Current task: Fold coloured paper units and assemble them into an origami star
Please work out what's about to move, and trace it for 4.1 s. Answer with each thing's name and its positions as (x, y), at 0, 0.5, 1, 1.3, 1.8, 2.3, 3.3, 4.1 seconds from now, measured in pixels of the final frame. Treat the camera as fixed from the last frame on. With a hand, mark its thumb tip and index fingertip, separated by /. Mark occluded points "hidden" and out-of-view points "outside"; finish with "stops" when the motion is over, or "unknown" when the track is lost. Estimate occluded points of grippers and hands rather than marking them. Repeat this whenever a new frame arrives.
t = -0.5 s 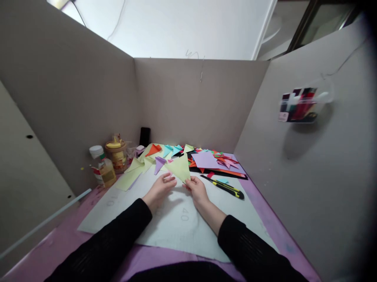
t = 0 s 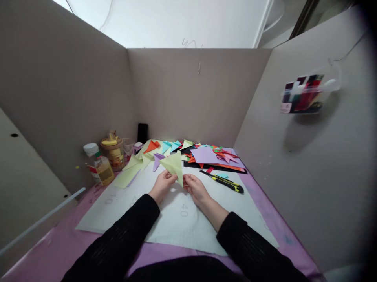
right hand: (185, 176)/(183, 178) (181, 186)/(183, 185) (185, 177)/(187, 176) (185, 178)/(185, 175) (182, 182)/(179, 181) (184, 181)/(184, 176) (188, 179)/(187, 173) (184, 181)/(183, 179)

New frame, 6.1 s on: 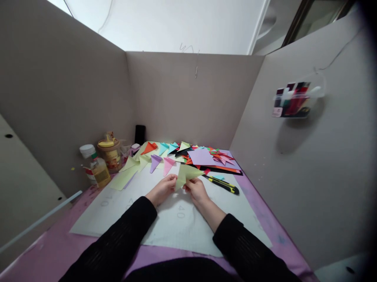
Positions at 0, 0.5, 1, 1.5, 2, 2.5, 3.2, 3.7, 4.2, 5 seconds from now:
pale green folded origami paper: (187, 173) (187, 170) (192, 169) (194, 169) (189, 168) (180, 168) (178, 168) (177, 168) (159, 161) (179, 172)
left hand: (179, 178)/(179, 179) (181, 182)/(177, 181) (181, 182)/(181, 179) (182, 180)/(181, 181) (183, 181)/(183, 179) (177, 176)/(169, 169) (178, 178)/(175, 172) (176, 176)/(174, 169) (170, 171)/(167, 169) (182, 184)/(178, 175)
right hand: (184, 179)/(184, 181) (183, 178)/(185, 179) (188, 174)/(191, 176) (182, 179)/(185, 180) (180, 182)/(182, 186) (176, 186)/(177, 188) (177, 188)/(179, 190) (176, 189)/(179, 192) (174, 189)/(178, 193) (196, 169)/(196, 169)

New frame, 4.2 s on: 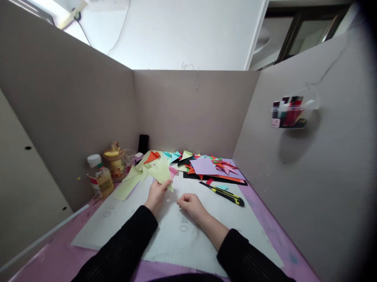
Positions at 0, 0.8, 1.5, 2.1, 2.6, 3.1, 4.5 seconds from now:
pale green folded origami paper: (162, 171) (182, 181) (203, 175) (182, 172) (175, 176) (175, 176) (185, 181)
left hand: (173, 181)/(170, 179) (185, 194)/(181, 185) (185, 198)/(183, 191) (182, 188)/(177, 193) (168, 178)/(167, 182) (169, 178)/(168, 176) (174, 182)/(180, 178)
right hand: (177, 200)/(180, 204) (198, 179)/(199, 179) (197, 180)/(199, 179) (181, 192)/(184, 194) (179, 199)/(185, 201) (181, 198)/(186, 201) (192, 183)/(192, 184)

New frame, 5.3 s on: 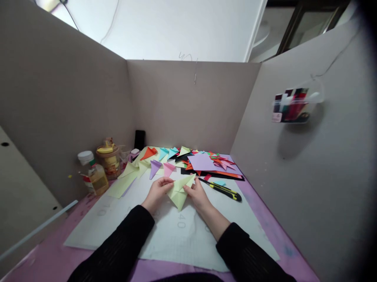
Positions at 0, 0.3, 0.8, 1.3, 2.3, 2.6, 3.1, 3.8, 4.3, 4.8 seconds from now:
pale green folded origami paper: (181, 190) (184, 194) (180, 191) (185, 178) (186, 177) (189, 178) (177, 192) (177, 196) (177, 195) (166, 182)
left hand: (174, 183)/(172, 182) (180, 193)/(181, 188) (174, 189)/(178, 185) (175, 193)/(175, 184) (178, 185)/(172, 190) (172, 181)/(167, 186) (179, 188)/(175, 182) (181, 187)/(178, 184) (181, 188)/(180, 185) (169, 178)/(168, 176)
right hand: (184, 185)/(191, 173) (184, 187)/(195, 172) (188, 194)/(181, 192) (189, 186)/(188, 184) (192, 179)/(194, 183) (196, 177)/(201, 176) (185, 187)/(186, 182) (181, 187)/(185, 193) (180, 189)/(184, 194) (173, 197)/(181, 199)

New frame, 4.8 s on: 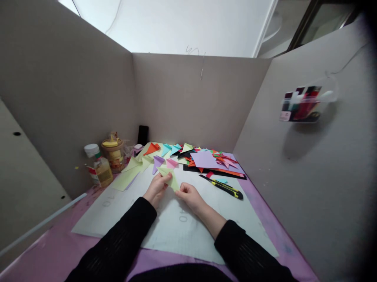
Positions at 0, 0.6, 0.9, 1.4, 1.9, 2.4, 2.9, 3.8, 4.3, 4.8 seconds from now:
pale green folded origami paper: (169, 178) (177, 182) (177, 180) (182, 178) (186, 183) (190, 189) (181, 171) (182, 176) (184, 185) (183, 186)
left hand: (172, 174)/(170, 172) (178, 178)/(178, 176) (175, 176)/(177, 175) (173, 177)/(166, 166) (177, 181)/(177, 173) (179, 182)/(179, 174) (171, 173)/(170, 173) (171, 171)/(173, 174) (174, 175)/(174, 170) (180, 180)/(172, 166)
right hand: (175, 192)/(183, 195) (184, 185)/(186, 183) (184, 189)/(182, 177) (189, 180)/(188, 179) unknown

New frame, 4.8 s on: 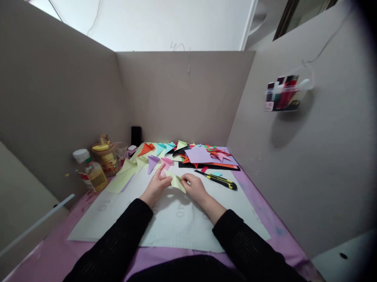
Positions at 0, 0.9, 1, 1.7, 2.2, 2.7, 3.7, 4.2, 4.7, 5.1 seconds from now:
pale green folded origami paper: (177, 183) (176, 181) (177, 182) (175, 180) (176, 182) (178, 184) (178, 186) (179, 173) (180, 169) (183, 170)
left hand: (173, 177)/(166, 164) (176, 179)/(167, 168) (177, 180)/(168, 168) (178, 179)/(169, 166) (176, 180)/(170, 168) (169, 176)/(170, 171) (177, 183)/(180, 183) (174, 176)/(179, 177) (174, 177)/(178, 174) (177, 181)/(179, 179)
right hand: (181, 181)/(179, 182) (178, 180)/(180, 182) (179, 179)/(180, 181) (182, 180)/(181, 183) (182, 179)/(179, 181) (182, 179)/(180, 182) (180, 180)/(179, 182) (176, 183)/(173, 176) (179, 181)/(172, 178) (183, 181)/(177, 181)

